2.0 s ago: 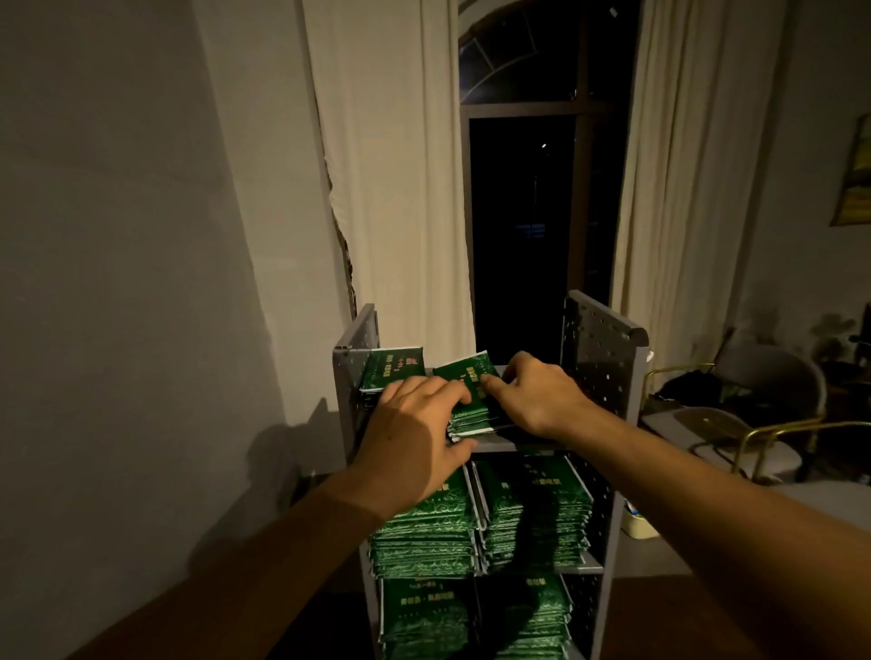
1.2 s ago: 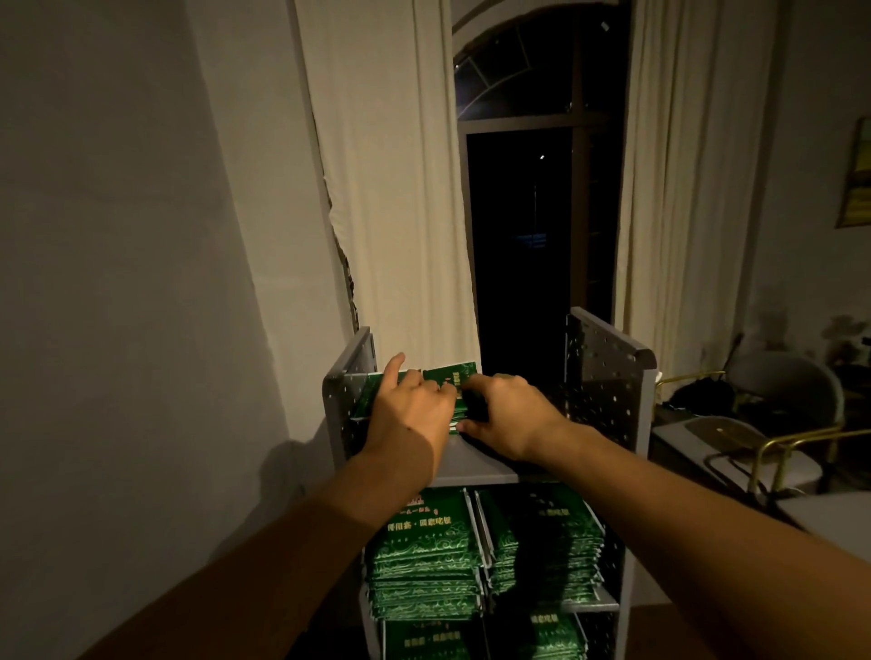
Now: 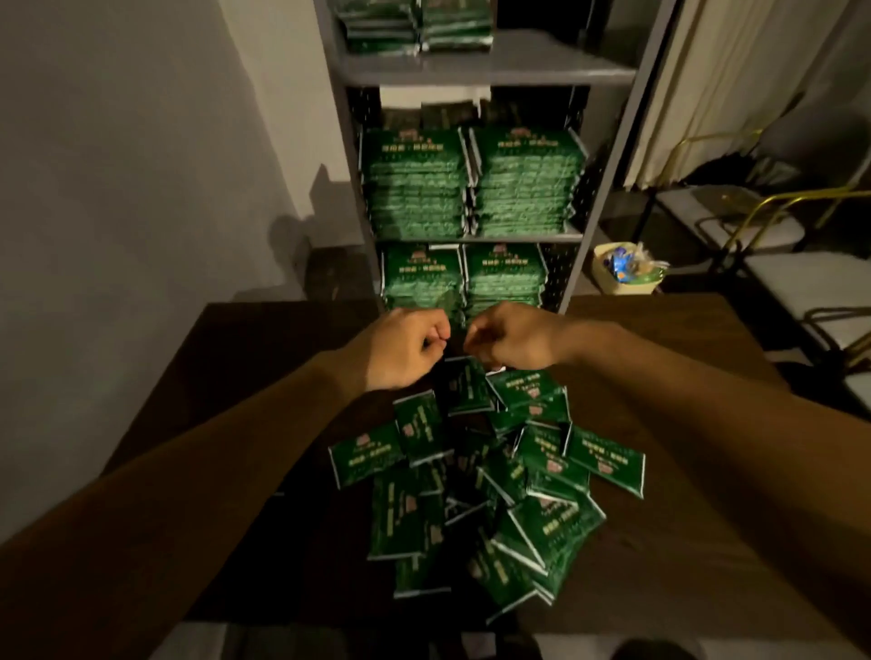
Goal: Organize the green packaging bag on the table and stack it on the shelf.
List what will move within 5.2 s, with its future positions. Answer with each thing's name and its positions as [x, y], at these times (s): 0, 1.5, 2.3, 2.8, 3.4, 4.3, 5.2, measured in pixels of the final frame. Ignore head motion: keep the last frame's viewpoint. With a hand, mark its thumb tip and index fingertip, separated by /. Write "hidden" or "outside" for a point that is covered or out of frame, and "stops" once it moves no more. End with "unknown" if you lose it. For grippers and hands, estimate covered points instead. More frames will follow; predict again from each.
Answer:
stack of green packets: hidden [385, 503] [341, 481] [328, 425] [401, 439] [384, 445] [394, 408]
left hand: [437, 343]/[442, 339] [386, 501]/[390, 473] [333, 478]/[334, 452] [319, 422]/[319, 409] [379, 406]/[386, 397] [370, 467]/[370, 437] [362, 425]/[373, 395]
right hand: [478, 352]/[473, 360] [429, 450]/[428, 445] [387, 420]/[395, 435] [414, 415]/[416, 403] [424, 441]/[422, 426] [412, 476]/[414, 446] [422, 436]/[425, 403]

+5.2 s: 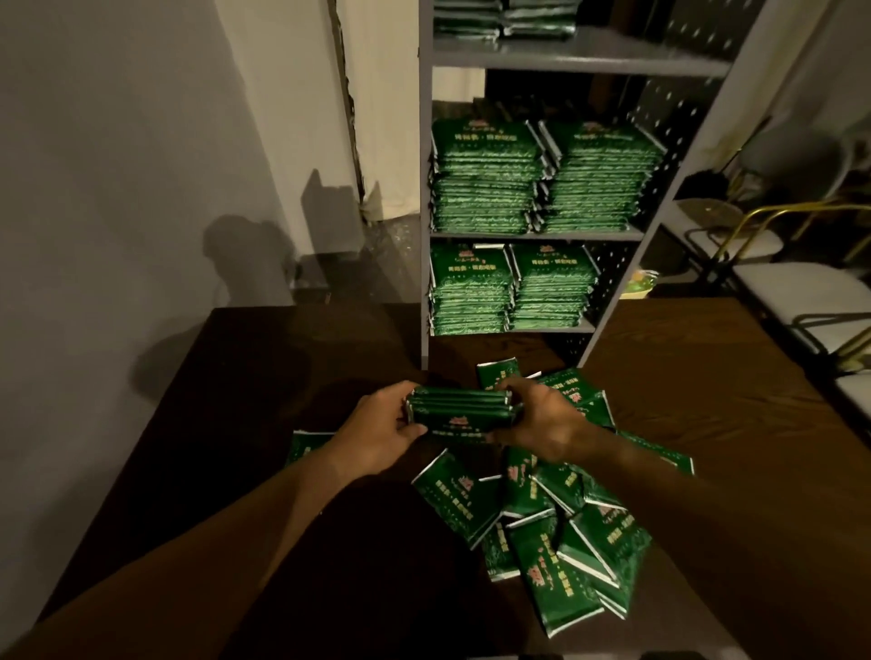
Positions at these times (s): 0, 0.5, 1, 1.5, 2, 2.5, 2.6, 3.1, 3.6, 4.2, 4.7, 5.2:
stack of green packets: [461, 411] [509, 295] [628, 92] outside outside outside outside outside outside hidden hidden hidden
stack of green packets: hidden hidden hidden hidden hidden hidden hidden hidden hidden [643, 468] [613, 473] [613, 462]
left hand: [420, 430]/[430, 397] [471, 313]/[453, 267] [552, 117]/[528, 80] outside [682, 44]/outside [654, 33]/outside [639, 34]/outside [602, 0]/outside [671, 87]/[664, 66] [595, 388]/[601, 370] [584, 483]/[592, 445] [577, 483]/[597, 434]
right hand: [488, 440]/[488, 405] [551, 328]/[537, 290] [667, 142]/[686, 78] [721, 25]/[703, 47] outside/[685, 53] [686, 53]/outside [677, 42]/outside [637, 25]/outside [692, 100]/[695, 73] [654, 396]/[675, 396] [636, 504]/[652, 459] [628, 491]/[619, 451]

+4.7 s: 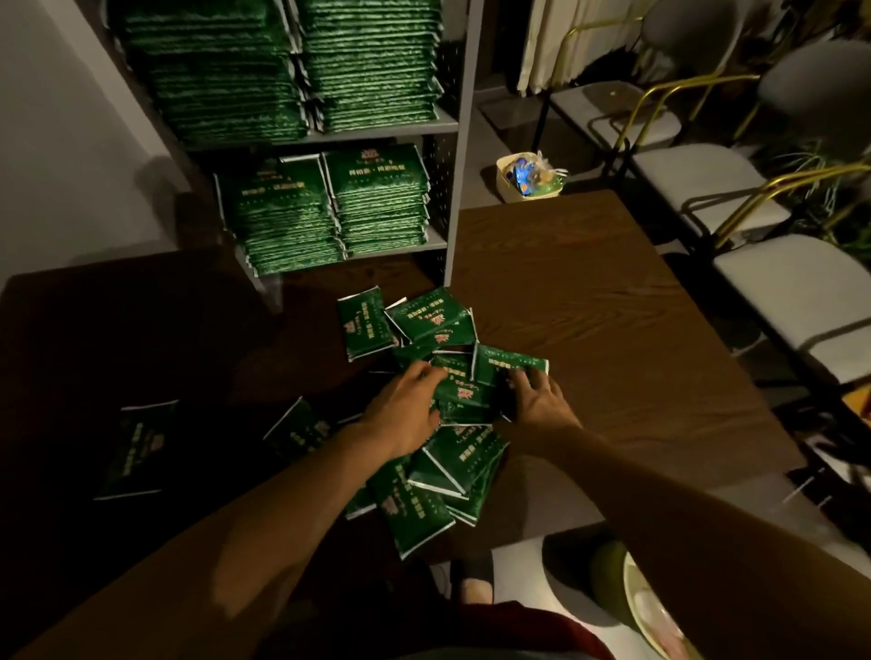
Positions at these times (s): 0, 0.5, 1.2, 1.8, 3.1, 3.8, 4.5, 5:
stack of green packets: [463, 395] [462, 384] [414, 345] [407, 335] [413, 365] [412, 331] stops
left hand: [437, 409]/[447, 369] [433, 409]/[451, 357] [404, 362]/[394, 352] [403, 360]/[391, 336] [383, 321]/[374, 331] [390, 353]/[391, 315] [397, 357]/[401, 350] [364, 341]/[363, 339]
right hand: [491, 419]/[511, 371] [482, 408]/[477, 370] [482, 486]/[444, 390] [510, 345]/[503, 331] [449, 361]/[447, 349] [467, 341]/[460, 357] [461, 346]/[452, 351] [442, 341]/[442, 341]

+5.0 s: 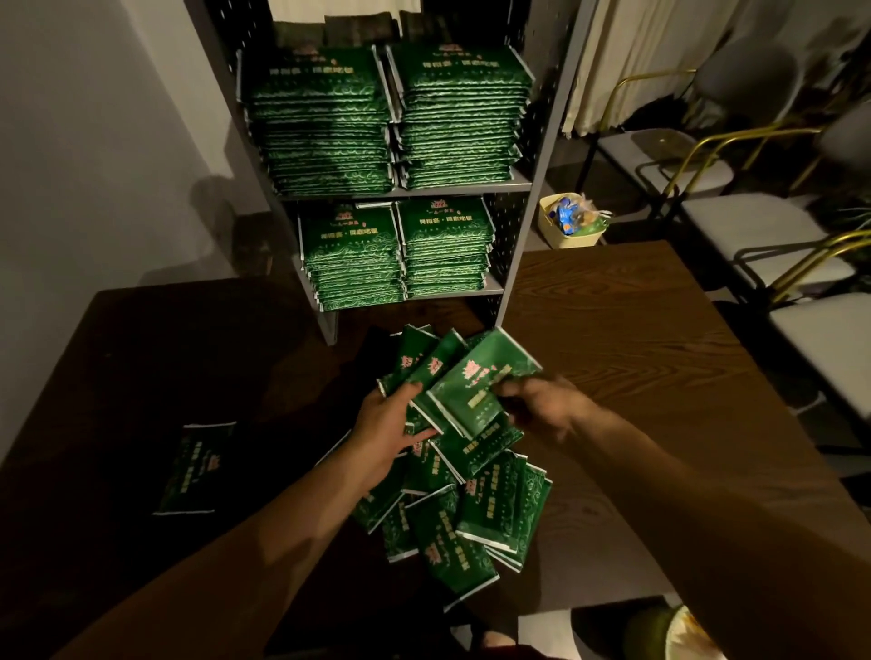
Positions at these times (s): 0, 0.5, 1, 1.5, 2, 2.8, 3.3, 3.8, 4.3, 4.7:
stack of green packets: [470, 382] [477, 389] [476, 403] [470, 425] [472, 422] [471, 384] [467, 280] [417, 75] outside outside
left hand: [421, 383]/[419, 380] [490, 445]/[473, 391] [459, 424]/[454, 402] [448, 444]/[451, 407] [443, 446]/[443, 408] [442, 407]/[443, 385] [414, 291]/[391, 230] [338, 54]/outside outside outside
right hand: [497, 390]/[497, 389] [485, 415]/[499, 398] [505, 441]/[502, 389] [494, 446]/[490, 406] [493, 443]/[497, 391] [501, 405]/[491, 387] [502, 288]/[500, 271] [482, 63]/[473, 20] outside outside

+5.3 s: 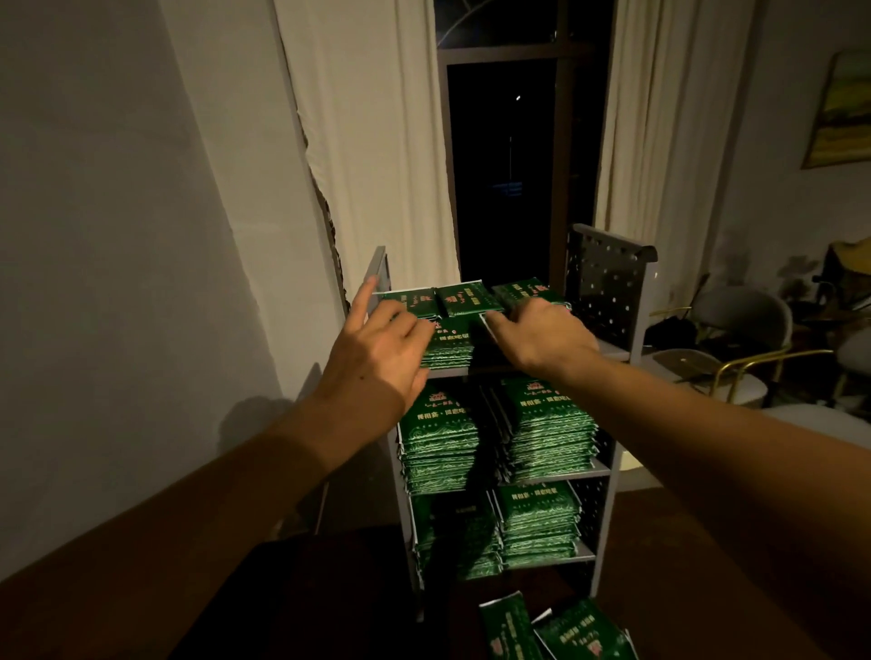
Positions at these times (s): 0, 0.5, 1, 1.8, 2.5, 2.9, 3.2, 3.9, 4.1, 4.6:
left hand: [419, 374]/[417, 339] [517, 471]/[507, 482] outside outside outside outside outside outside outside outside
right hand: [487, 306]/[511, 333] [540, 421]/[541, 451] outside outside outside outside outside outside outside outside

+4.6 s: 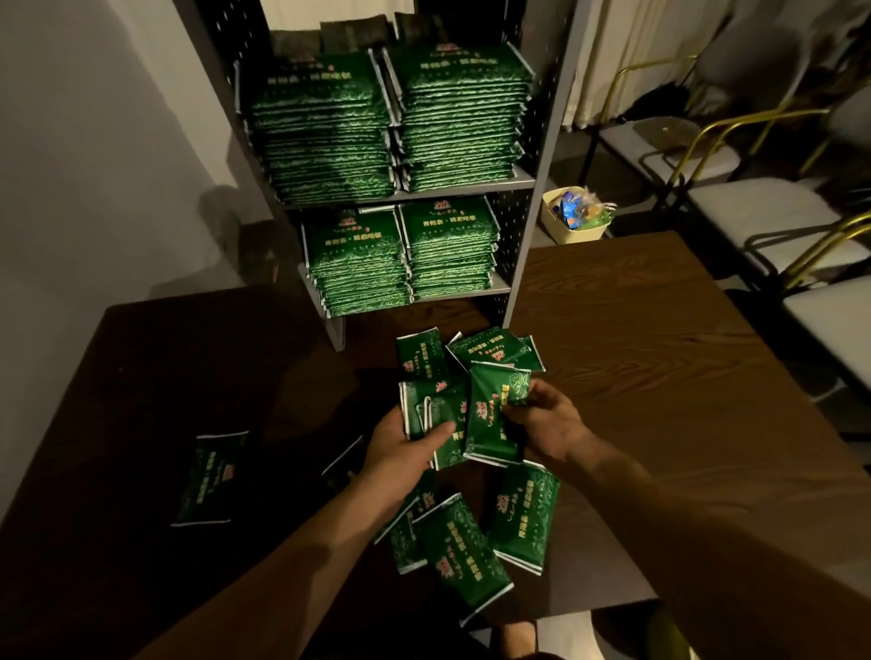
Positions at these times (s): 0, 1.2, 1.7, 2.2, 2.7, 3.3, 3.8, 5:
stack of green packets: [460, 418] [450, 440] [451, 428] [452, 400] [440, 322] [422, 98] outside outside
left hand: [450, 426]/[440, 409] [420, 459]/[424, 419] [421, 452]/[422, 409] [419, 415]/[420, 378] [402, 341]/[391, 278] [377, 151]/[357, 62] outside outside
right hand: [506, 415]/[508, 395] [469, 456]/[471, 422] [472, 443]/[484, 395] [485, 414]/[479, 396] [491, 338]/[478, 304] [497, 129]/[480, 77] outside outside

